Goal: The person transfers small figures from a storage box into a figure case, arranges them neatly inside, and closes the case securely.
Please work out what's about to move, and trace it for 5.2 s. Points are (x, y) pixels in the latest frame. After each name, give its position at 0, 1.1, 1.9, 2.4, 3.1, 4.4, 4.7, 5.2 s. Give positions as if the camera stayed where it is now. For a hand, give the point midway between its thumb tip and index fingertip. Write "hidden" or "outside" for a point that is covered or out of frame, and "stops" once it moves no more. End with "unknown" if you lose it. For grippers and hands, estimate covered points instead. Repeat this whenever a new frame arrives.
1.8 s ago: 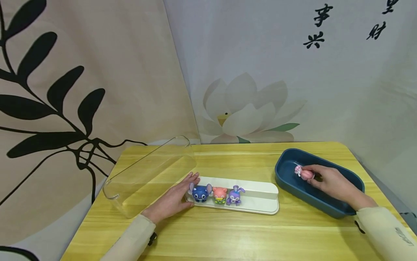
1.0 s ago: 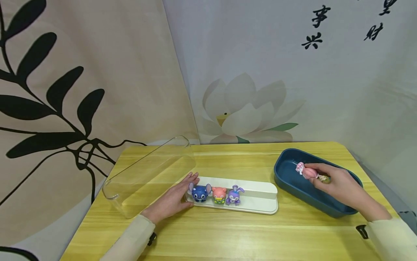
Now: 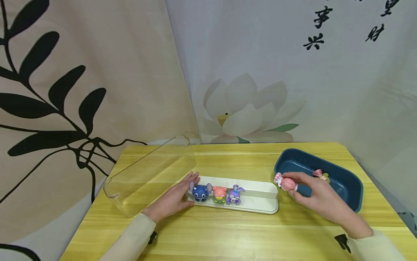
pink figure with green and white hat: (286, 183) (259, 195) (255, 197) (252, 198) stops
right hand: (281, 183) (255, 196) (250, 196) (245, 199) (243, 198) (258, 192) (271, 185) (298, 173)

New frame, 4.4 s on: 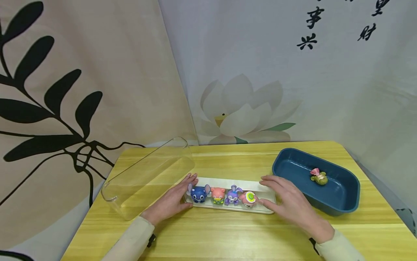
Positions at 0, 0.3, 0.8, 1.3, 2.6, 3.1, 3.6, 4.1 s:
right hand: (256, 192) (269, 185) (295, 172) (315, 167) (312, 169) (302, 171) (308, 171) (311, 175)

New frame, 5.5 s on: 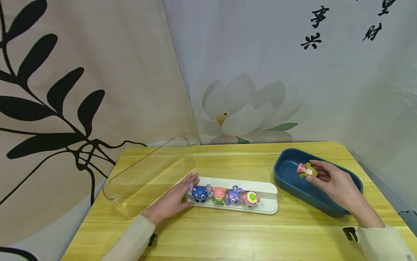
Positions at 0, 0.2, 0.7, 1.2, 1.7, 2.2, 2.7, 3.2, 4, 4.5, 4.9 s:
brown-haired doll figure in pink dress: (307, 170) (303, 171) (294, 175) (285, 180) (281, 186) (275, 194) (269, 200) (267, 201) stops
right hand: (304, 170) (301, 171) (293, 177) (283, 180) (277, 186) (272, 193) (266, 199) (262, 200) (266, 192) (258, 181) (244, 178)

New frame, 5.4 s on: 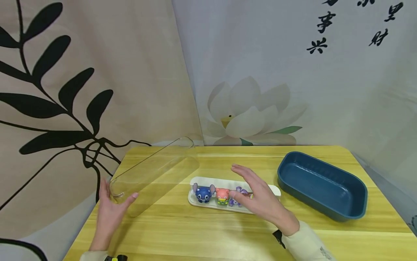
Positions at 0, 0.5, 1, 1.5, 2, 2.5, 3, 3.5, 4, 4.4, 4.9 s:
clear plastic case cover: (154, 175) (156, 177) (160, 165) (162, 166) (181, 171) (206, 175) (229, 180) (238, 187) (237, 186) stops
left hand: (116, 185) (124, 183) (120, 169) (117, 168) (133, 165) (159, 163) (181, 167) (193, 175) (195, 171) stops
right hand: (226, 179) (220, 173) (208, 161) (203, 154) (223, 160) (250, 166) (271, 178) (277, 187) (276, 183) (273, 183) (272, 184)

